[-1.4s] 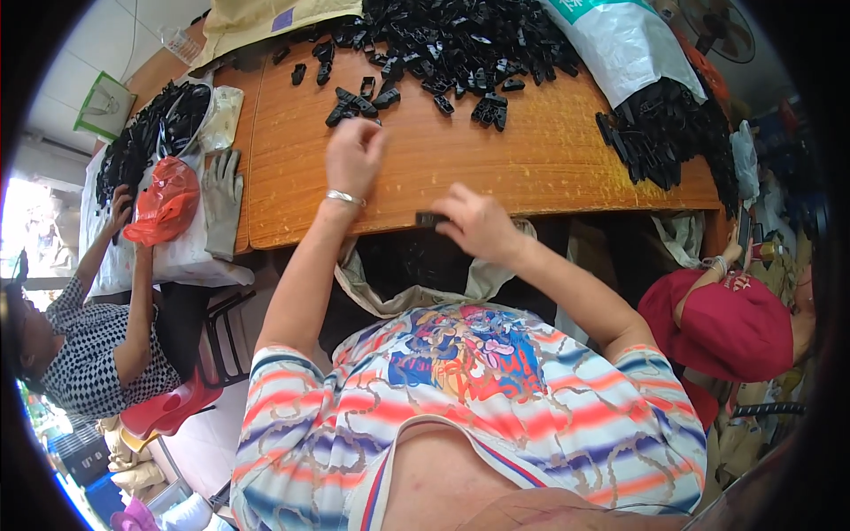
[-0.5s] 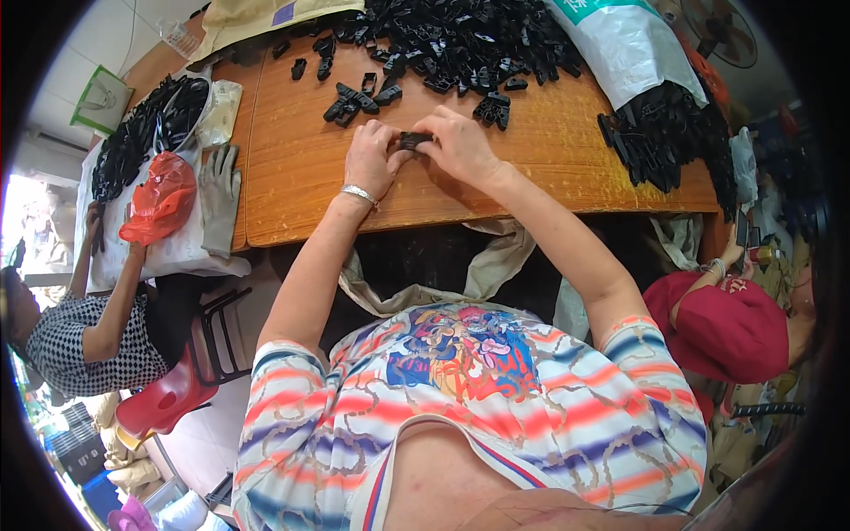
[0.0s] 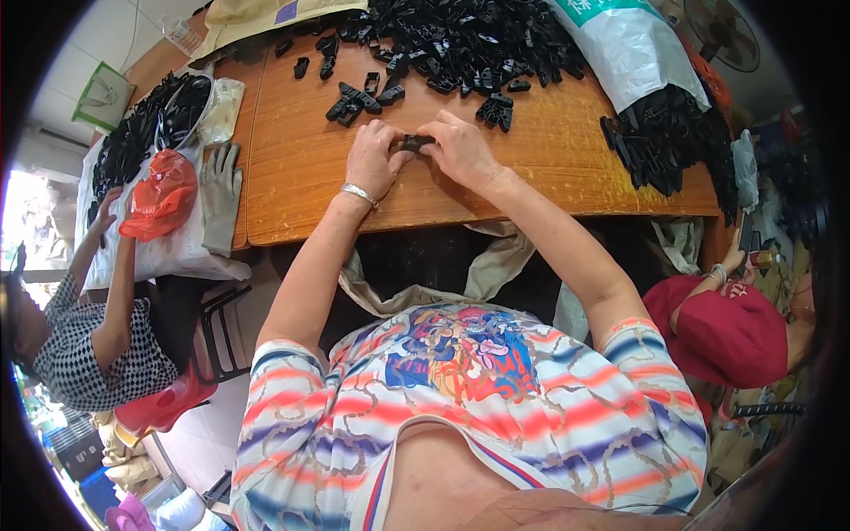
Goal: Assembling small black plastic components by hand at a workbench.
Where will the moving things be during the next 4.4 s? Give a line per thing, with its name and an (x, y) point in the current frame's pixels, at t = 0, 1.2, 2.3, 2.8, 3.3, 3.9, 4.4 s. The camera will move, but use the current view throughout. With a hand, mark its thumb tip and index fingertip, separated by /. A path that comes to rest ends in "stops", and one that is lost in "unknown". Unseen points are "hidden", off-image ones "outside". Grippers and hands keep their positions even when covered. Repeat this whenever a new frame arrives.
black plastic clip part: hidden (350, 107) (430, 148) (423, 151) (421, 152) (418, 153) (428, 185)
black plastic clip part: hidden hidden (466, 105) (464, 122) (456, 136) (428, 150) (436, 184)
left hand: (407, 152)/(400, 137) (354, 116)/(343, 102) (411, 158)/(421, 152) (411, 160)/(418, 143) (408, 160)/(405, 144) (410, 159)/(407, 145) (411, 146)/(401, 140)
right hand: (427, 146)/(421, 132) (450, 234)/(453, 228) (467, 118)/(474, 115) (452, 125)/(469, 105) (459, 142)/(454, 129) (424, 159)/(422, 145) (432, 196)/(433, 179)

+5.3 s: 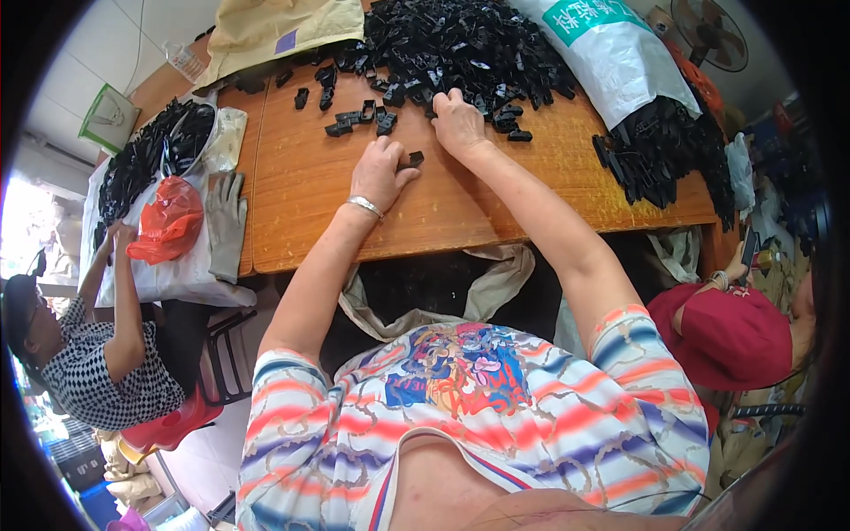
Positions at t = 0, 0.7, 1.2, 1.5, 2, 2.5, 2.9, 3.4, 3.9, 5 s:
black plastic clip part: (412, 159) (402, 161) (418, 164) (423, 287) hidden hidden hidden hidden hidden hidden
black plastic clip part: (433, 113) (410, 158) (424, 164) (428, 286) hidden hidden hidden hidden hidden hidden
black plastic clip part: hidden (385, 124) (385, 124) (385, 119) (388, 131) (407, 125) (412, 145) (410, 160) (400, 164) (421, 282)
black plastic clip part: hidden hidden hidden hidden hidden (435, 112) (431, 140) (447, 151) (414, 157) (427, 281)
left hand: (410, 172)/(399, 162) (405, 171)/(397, 155) (408, 163)/(398, 159) (389, 123)/(376, 111) (385, 137)/(384, 126) (393, 129)/(396, 118) (420, 152)/(420, 126) (412, 164)/(410, 146) (395, 174)/(389, 145) (408, 131)/(393, 114)
right hand: (432, 117)/(438, 106) (414, 160)/(412, 152) (424, 175)/(425, 164) (433, 293)/(435, 280) (443, 123)/(440, 116) (442, 109)/(441, 104) (426, 147)/(435, 137) (446, 159)/(449, 147) (414, 162)/(410, 149) (430, 288)/(426, 270)

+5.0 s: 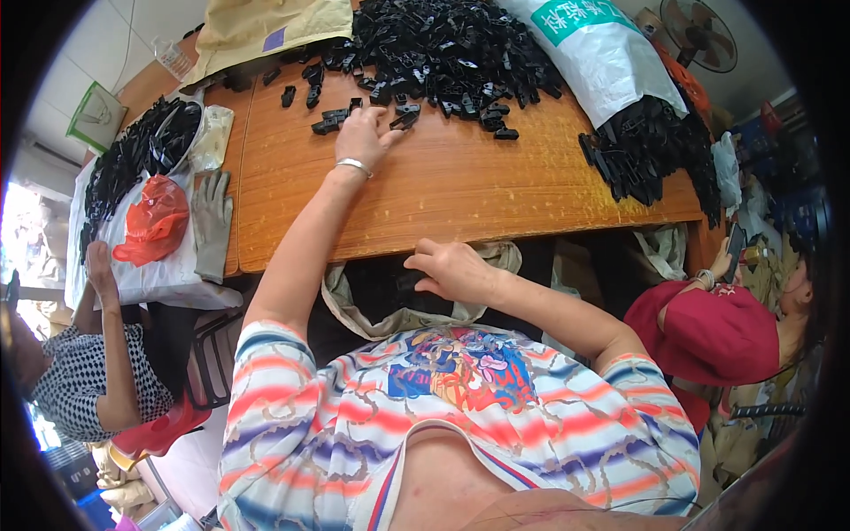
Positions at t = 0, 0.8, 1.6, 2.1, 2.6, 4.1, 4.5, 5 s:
black plastic clip part: (404, 121) (400, 145) (403, 145) (399, 146) (407, 145) hidden hidden hidden
black plastic clip part: hidden hidden (444, 138) (412, 139) (414, 142) hidden hidden hidden
black plastic clip part: (324, 127) (324, 127) (324, 127) (324, 127) (324, 127) (401, 161) (396, 161) (403, 164)
black plastic clip part: (506, 134) (506, 134) (506, 134) (506, 134) (506, 134) (471, 152) (409, 158) (409, 160)
left hand: (397, 131)/(382, 114) (396, 156)/(389, 144) (395, 157)/(389, 144) (395, 155)/(390, 144) (397, 150)/(392, 145) (394, 170)/(386, 154) (396, 171)/(387, 155) (398, 155)/(389, 157)
right hand: (418, 287)/(415, 269) (412, 105)/(412, 96) (455, 141)/(453, 134) (412, 144)/(410, 131) (410, 148)/(404, 134) (470, 157)/(472, 146) (409, 161)/(409, 149) (409, 165)/(406, 153)

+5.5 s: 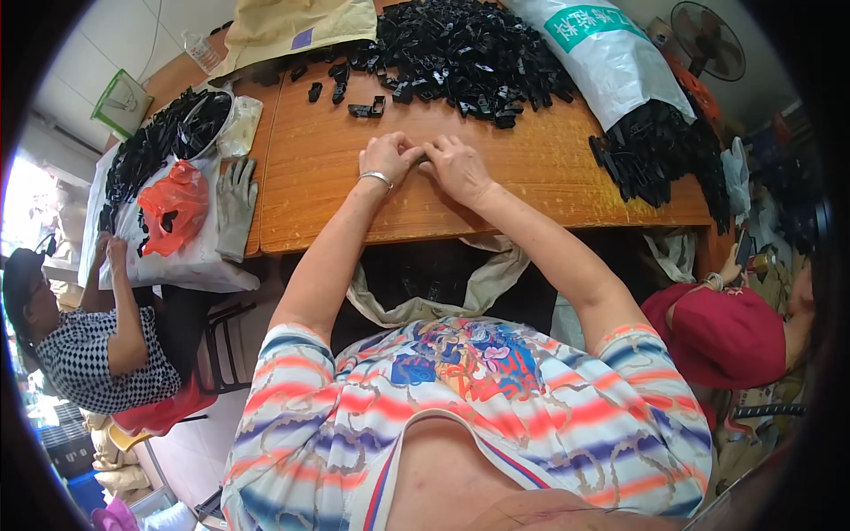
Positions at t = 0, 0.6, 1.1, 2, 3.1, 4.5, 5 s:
black plastic clip part: (424, 157) (415, 255) hidden hidden hidden hidden hidden
black plastic clip part: (428, 157) (422, 256) hidden hidden hidden hidden hidden
black plastic clip part: (360, 110) (359, 110) (407, 145) (403, 152) hidden hidden hidden
black plastic clip part: (505, 121) (505, 121) (508, 122) (416, 149) hidden hidden hidden
black plastic clip part: (379, 105) (379, 105) (379, 105) (379, 105) (378, 101) (438, 168) (436, 170)
left hand: (418, 147)/(407, 149) (360, 114)/(354, 102) (410, 153)/(404, 139) (411, 163)/(406, 147) (388, 108)/(367, 93) (427, 173)/(434, 157) (434, 177)/(433, 165)
right hand: (421, 166)/(423, 143) (432, 263)/(424, 245) (512, 129)/(513, 115) (419, 155)/(419, 144) (433, 288)/(432, 269) (457, 170)/(459, 157) (449, 175)/(447, 164)

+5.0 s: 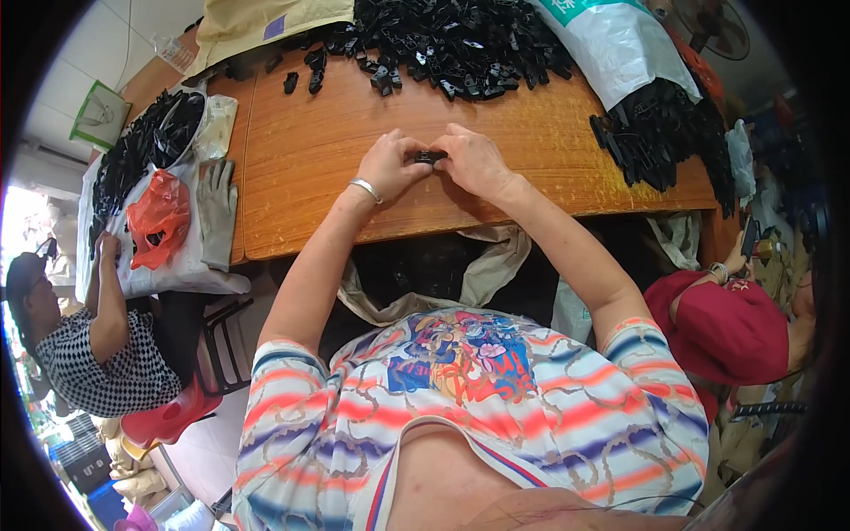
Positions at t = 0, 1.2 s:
left hand: (423, 164)/(421, 152) (400, 102)/(391, 93)
right hand: (439, 162)/(436, 150) (478, 99)/(480, 91)

